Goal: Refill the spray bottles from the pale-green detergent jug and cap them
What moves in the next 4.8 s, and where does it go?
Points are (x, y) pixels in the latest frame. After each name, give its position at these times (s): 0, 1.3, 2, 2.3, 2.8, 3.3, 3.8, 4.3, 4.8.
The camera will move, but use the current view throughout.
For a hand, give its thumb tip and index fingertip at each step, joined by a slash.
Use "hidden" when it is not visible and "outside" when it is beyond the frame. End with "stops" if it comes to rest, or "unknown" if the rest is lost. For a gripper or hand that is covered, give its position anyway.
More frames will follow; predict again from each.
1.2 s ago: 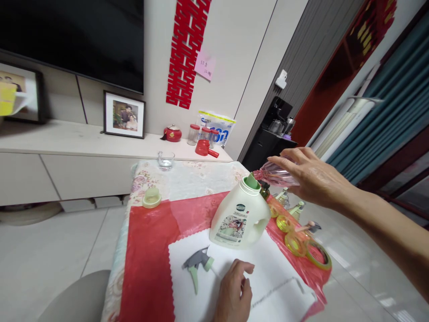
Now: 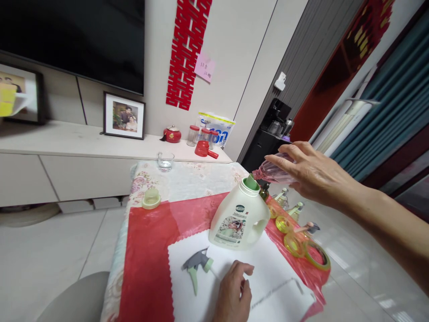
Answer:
clear pink spray bottle: (276, 172) (275, 171) (285, 263) (268, 309) outside outside (265, 318) (252, 320) (252, 320)
gray spray head with green trigger: (198, 261) (198, 261) (204, 261) (206, 261) (205, 265) (189, 253) (200, 261) (219, 275) (207, 282)
left hand: (243, 286)/(253, 273) (243, 287)/(254, 274) (211, 261)/(220, 251) (193, 265)/(200, 261) (194, 271)/(199, 263) (188, 261)/(192, 242) (193, 270)/(203, 246) (206, 279)/(222, 256) (226, 294)/(217, 270)
right hand: (296, 171)/(268, 158) (295, 171)/(267, 159) (278, 288)/(290, 233) outside/(271, 273) outside/(271, 284) outside/(283, 283) outside/(268, 285) outside/(255, 281) outside/(256, 283)

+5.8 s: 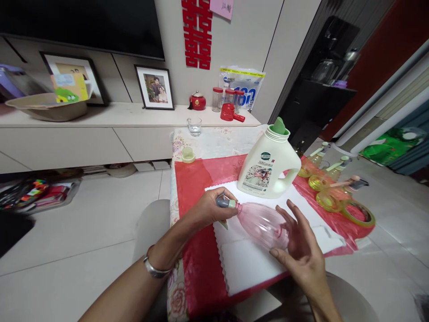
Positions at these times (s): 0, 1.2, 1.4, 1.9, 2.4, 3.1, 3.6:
clear pink spray bottle: (263, 225) (262, 229) (262, 224) (270, 231) stops
gray spray head with green trigger: (224, 201) (229, 214) (226, 211) (232, 224) (227, 222) (229, 219) (228, 218)
left hand: (240, 212)/(235, 204) (244, 221)/(238, 216) (242, 216)/(235, 212) (244, 237)/(239, 227) (243, 235)/(235, 226) (246, 235)/(237, 222) (245, 236)/(237, 222)
right hand: (275, 244)/(294, 208) (283, 223)/(278, 211) (275, 237)/(280, 206) (296, 227)/(288, 204) (287, 242)/(285, 208) (289, 242)/(280, 217) (297, 243)/(285, 213)

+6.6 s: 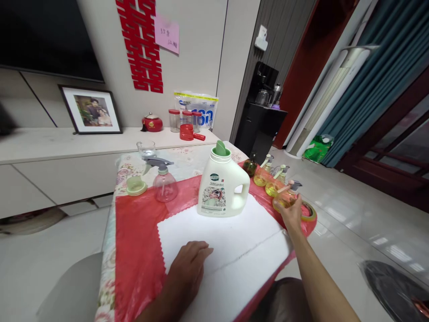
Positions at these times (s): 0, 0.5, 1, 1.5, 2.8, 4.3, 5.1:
clear yellow spray bottle: (283, 200) (275, 219) (213, 313) (213, 287) (255, 156) (243, 149) (243, 148)
gray spray head with peach trigger: (294, 185) (294, 194) (229, 256) (197, 225) (177, 211) stops
left hand: (198, 260)/(212, 251) (202, 256)/(216, 249) (220, 300)/(238, 263) (214, 250)/(203, 233) (191, 218)/(188, 213) stops
right hand: (284, 196)/(289, 194) (268, 224)/(279, 202) (230, 307)/(221, 255) (219, 320)/(214, 239) (246, 167)/(251, 138) (246, 156)/(235, 132) (252, 153)/(232, 131)

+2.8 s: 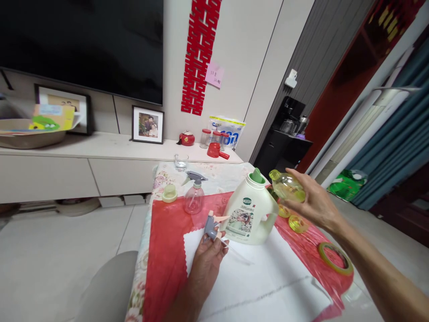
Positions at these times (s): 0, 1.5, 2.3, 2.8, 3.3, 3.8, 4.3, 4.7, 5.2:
clear yellow spray bottle: (288, 187) (276, 178) (275, 177) (275, 176) (274, 174) (274, 173) stops
right hand: (281, 197)/(286, 170) (281, 187)/(271, 162) (288, 185)/(269, 161) (289, 182)/(268, 160) (292, 180)/(267, 160) (292, 176)/(267, 159) (291, 175)/(268, 159) (291, 171)/(268, 158) (291, 171)/(268, 159)

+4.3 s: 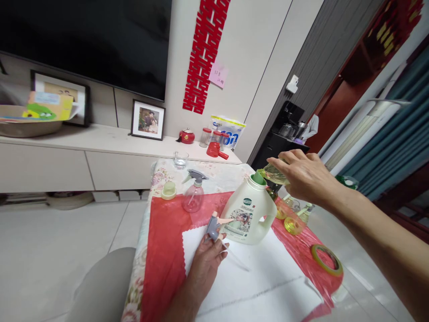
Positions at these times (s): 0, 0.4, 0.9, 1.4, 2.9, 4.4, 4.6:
clear yellow spray bottle: (275, 174) (275, 172) (275, 173) (274, 170) (273, 266) (255, 284) (256, 283)
gray spray head with peach trigger: (213, 226) (213, 227) (214, 227) (214, 227) (196, 216) (222, 235) (224, 238)
left hand: (223, 238)/(217, 231) (223, 238)/(218, 231) (224, 239)/(218, 231) (223, 238)/(218, 231) (203, 225)/(201, 225) (232, 247)/(226, 234) (234, 254)/(229, 240)
right hand: (291, 179)/(270, 162) (292, 175)/(269, 161) (292, 175)/(270, 162) (290, 173)/(269, 164) (280, 277)/(269, 244) (250, 298)/(256, 256) (251, 299)/(258, 257)

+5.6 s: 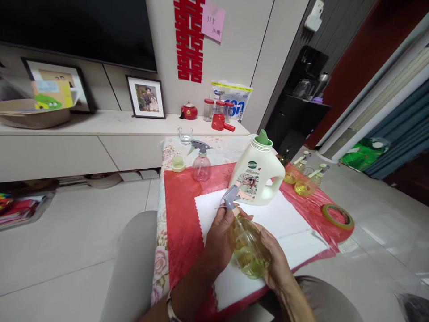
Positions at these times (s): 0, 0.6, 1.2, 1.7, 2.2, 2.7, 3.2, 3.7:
clear yellow spray bottle: (249, 249) (238, 232) (243, 234) (243, 238) (248, 236) (242, 241) (233, 223) (198, 185)
gray spray head with peach trigger: (231, 196) (210, 192) (219, 189) (221, 192) (221, 194) (221, 195) (223, 184) (197, 163)
left hand: (235, 209)/(236, 207) (219, 199)/(220, 203) (225, 197)/(233, 203) (227, 199)/(236, 203) (227, 201)/(232, 202) (229, 204)/(235, 207) (242, 230)/(228, 203) (206, 192)/(195, 175)
right hand: (260, 229)/(243, 221) (232, 247)/(253, 218) (239, 245)/(256, 219) (261, 233)/(239, 228) (243, 247)/(264, 222) (255, 238)/(242, 228) (237, 240)/(245, 213) (255, 246)/(255, 231)

